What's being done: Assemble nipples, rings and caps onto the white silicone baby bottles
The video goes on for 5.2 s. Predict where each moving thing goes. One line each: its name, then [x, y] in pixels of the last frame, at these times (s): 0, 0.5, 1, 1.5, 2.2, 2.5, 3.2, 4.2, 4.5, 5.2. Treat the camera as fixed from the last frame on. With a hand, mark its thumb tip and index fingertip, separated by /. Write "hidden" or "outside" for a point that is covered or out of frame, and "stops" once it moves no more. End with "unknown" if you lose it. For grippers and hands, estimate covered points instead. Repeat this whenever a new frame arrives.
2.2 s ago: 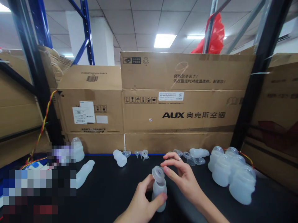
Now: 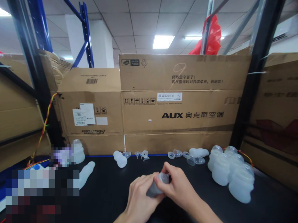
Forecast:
white silicone bottle: [154, 188] [182, 181] [232, 200] [235, 196] stops
clear ring with nipple: [163, 179] [182, 167] [208, 175] [238, 183] stops
white silicone bottle: [198, 152] [198, 152] [198, 152] [198, 152] [198, 152] [198, 152] [172, 157] [164, 160] [168, 159] [159, 161]
white silicone bottle: [120, 159] [120, 159] [120, 159] [120, 159] [120, 159] [120, 159] [120, 159] [113, 157] [113, 155] [113, 154]
clear dome cap: hidden hidden hidden hidden hidden hidden [163, 167] [152, 172] stops
clear dome cap: [178, 154] [178, 154] [178, 154] [178, 154] [164, 154] [156, 158] [151, 161] stops
clear screw ring: [171, 155] [171, 155] [171, 155] [171, 155] [156, 155] [151, 155] stops
left hand: [164, 193]/[163, 177] [165, 208]/[165, 192] [163, 207]/[165, 197] [163, 207]/[164, 196] [163, 205]/[163, 197] [158, 191]/[157, 176] [149, 184]/[148, 174] [141, 167]/[138, 160] [142, 164]/[138, 160] [135, 163]/[138, 166]
right hand: [157, 178]/[163, 180] [180, 170]/[176, 156] [215, 176]/[206, 156] [182, 158]/[186, 150] [175, 168]/[171, 163] [158, 193]/[149, 168] [165, 175]/[166, 167] [161, 174]/[162, 168] [165, 172]/[166, 165] [162, 151]/[160, 150]

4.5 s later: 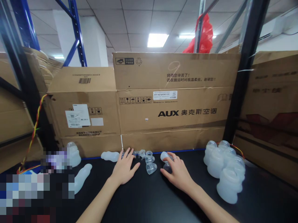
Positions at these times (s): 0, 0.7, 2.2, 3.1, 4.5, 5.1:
white silicone bottle: [165, 157] [155, 160] [158, 152] [158, 152] [158, 152] [138, 170]
clear screw ring: hidden hidden [149, 178] [145, 197] hidden [155, 167]
clear silicone nipple: hidden [143, 185] [143, 184] [149, 196] hidden [160, 168]
clear dome cap: [168, 167] [161, 172] stops
left hand: [140, 164]/[136, 160] [133, 163]/[136, 166] [146, 183]/[145, 181] [153, 199]/[147, 190] [148, 196]/[152, 178] [140, 174]/[136, 166]
right hand: [163, 170]/[163, 163] [160, 149]/[158, 149] [147, 185]/[146, 172] [145, 211]/[143, 191] [163, 154]/[164, 151] [153, 170]/[151, 162]

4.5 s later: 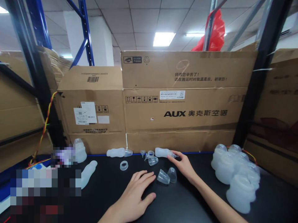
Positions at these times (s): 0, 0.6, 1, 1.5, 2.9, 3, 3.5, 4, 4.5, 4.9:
white silicone bottle: [163, 152] [144, 170] [144, 178] hidden [147, 187] [148, 188] [148, 191] [149, 190] stops
clear screw ring: hidden [161, 167] [159, 180] [157, 181] [162, 186] [163, 187] [165, 185] [167, 185] [164, 183] [168, 182]
clear silicone nipple: hidden [167, 169] [166, 182] hidden [171, 187] [171, 187] [172, 185] [174, 182] stops
left hand: [153, 196]/[157, 178] [146, 174]/[141, 164] [145, 173]/[145, 176] unknown
right hand: [168, 155]/[169, 152] [159, 170]/[157, 162] [159, 189]/[152, 174] [167, 183]/[153, 178] [165, 197]/[157, 177] [167, 200]/[157, 178] [170, 191]/[157, 182] [168, 196]/[161, 178] [165, 190]/[158, 177] [164, 191]/[160, 174]

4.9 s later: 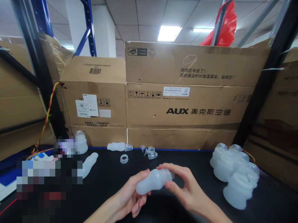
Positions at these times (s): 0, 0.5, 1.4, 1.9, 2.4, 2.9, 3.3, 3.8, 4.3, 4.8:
white silicone bottle: [150, 181] [149, 179] [151, 176] [152, 169] [153, 170] [153, 171] [155, 173] [154, 170] [152, 185] [150, 181]
clear screw ring: [168, 176] [166, 175] [166, 175] [169, 169] [169, 170] [169, 171] [172, 171] [170, 167] [155, 173] [151, 169]
clear silicone nipple: [173, 175] hidden hidden [174, 169] [175, 170] [175, 171] [177, 171] [166, 170] [155, 170] [151, 164]
left hand: [146, 166]/[151, 194] [149, 168]/[152, 183] [152, 186]/[147, 161] [147, 176]/[141, 157] [141, 162]/[144, 158] [137, 157]/[148, 165] [145, 180]/[151, 165] [142, 175]/[150, 166] [155, 203]/[158, 190] [154, 203]/[154, 173]
right hand: [164, 184]/[160, 168] [165, 183]/[162, 167] [163, 167]/[160, 176] [164, 165]/[161, 166] [164, 168]/[163, 165] [165, 170]/[164, 164] [166, 166]/[165, 170] [172, 159]/[165, 164] [165, 163]/[154, 166] [174, 166]/[171, 156]

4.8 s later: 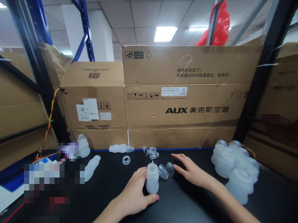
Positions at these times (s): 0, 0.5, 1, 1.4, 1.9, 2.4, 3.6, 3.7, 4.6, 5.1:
white silicone bottle: [152, 181] [146, 176] [149, 181] [143, 197] [149, 186] [180, 160] [198, 155] stops
white silicone bottle: [118, 148] [118, 148] [118, 148] [118, 148] [118, 148] [118, 148] [118, 148] [112, 149] stops
clear screw ring: [152, 169] [155, 171] [157, 174] [154, 186] [156, 179] [180, 152] [199, 148] stops
clear silicone nipple: [153, 164] [159, 168] [162, 170] [159, 182] [161, 175] hidden hidden hidden hidden hidden
clear dome cap: [170, 169] [166, 162] [164, 168] [158, 182] [160, 176] [180, 148] [200, 144] stops
clear dome cap: [163, 172] [157, 178] [157, 188] [160, 206] [181, 213] [198, 208] [182, 185] [179, 178] [171, 159] [171, 158]
clear screw ring: [126, 160] [126, 160] [126, 160] [126, 160] [126, 160] [126, 160] [126, 160] [127, 159] [149, 172] [141, 167]
left hand: [157, 202]/[156, 173] [154, 180]/[154, 166] [156, 187]/[158, 173] [156, 192]/[157, 188] [157, 189]/[157, 178] [186, 222]/[197, 211] [129, 159]/[128, 150] [129, 159]/[129, 150] [151, 177]/[153, 169] [143, 170]/[141, 165]
right hand: [175, 165]/[171, 155] [169, 163]/[166, 154] [170, 168]/[164, 161] [167, 183]/[160, 175] [160, 177]/[159, 172] [179, 150]/[178, 144] [182, 196]/[178, 183] [178, 184]/[175, 176] [171, 161]/[167, 151] [147, 155]/[147, 148]

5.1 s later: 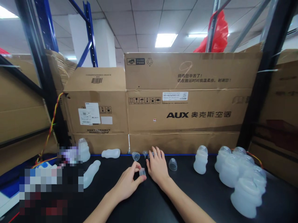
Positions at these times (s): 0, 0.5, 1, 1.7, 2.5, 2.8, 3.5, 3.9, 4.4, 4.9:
white silicone bottle: [91, 173] [91, 173] [91, 173] [91, 173] [91, 173] [91, 173] [135, 168] [151, 188] [153, 190] [151, 198]
clear screw ring: [142, 173] [141, 170] [145, 179] [149, 172] [145, 193] [146, 194] [152, 169] [152, 174] [153, 175] [151, 181]
clear silicone nipple: hidden [147, 168] [148, 178] [150, 170] [145, 186] [144, 184] [153, 164] [152, 168] [153, 171] [153, 178]
clear dome cap: [156, 160] [156, 159] [160, 163] [160, 163] [160, 163] [160, 163] [163, 163] [165, 163] [157, 159] [157, 159]
left hand: [145, 175]/[143, 170] [148, 178]/[145, 167] [153, 185]/[152, 172] [148, 180]/[150, 166] [148, 175]/[138, 188] [130, 160]/[124, 169] [137, 163]/[133, 154] [156, 186]/[155, 173] [158, 187]/[157, 172] [154, 195]/[158, 186]
right hand: [149, 159]/[148, 153] [148, 169]/[148, 171] [146, 183]/[142, 187] [149, 173]/[146, 177] [143, 192]/[147, 200] [143, 193]/[149, 201] [152, 165]/[150, 177] [148, 175]/[147, 176] [150, 177]/[148, 178] [154, 178]/[147, 171]

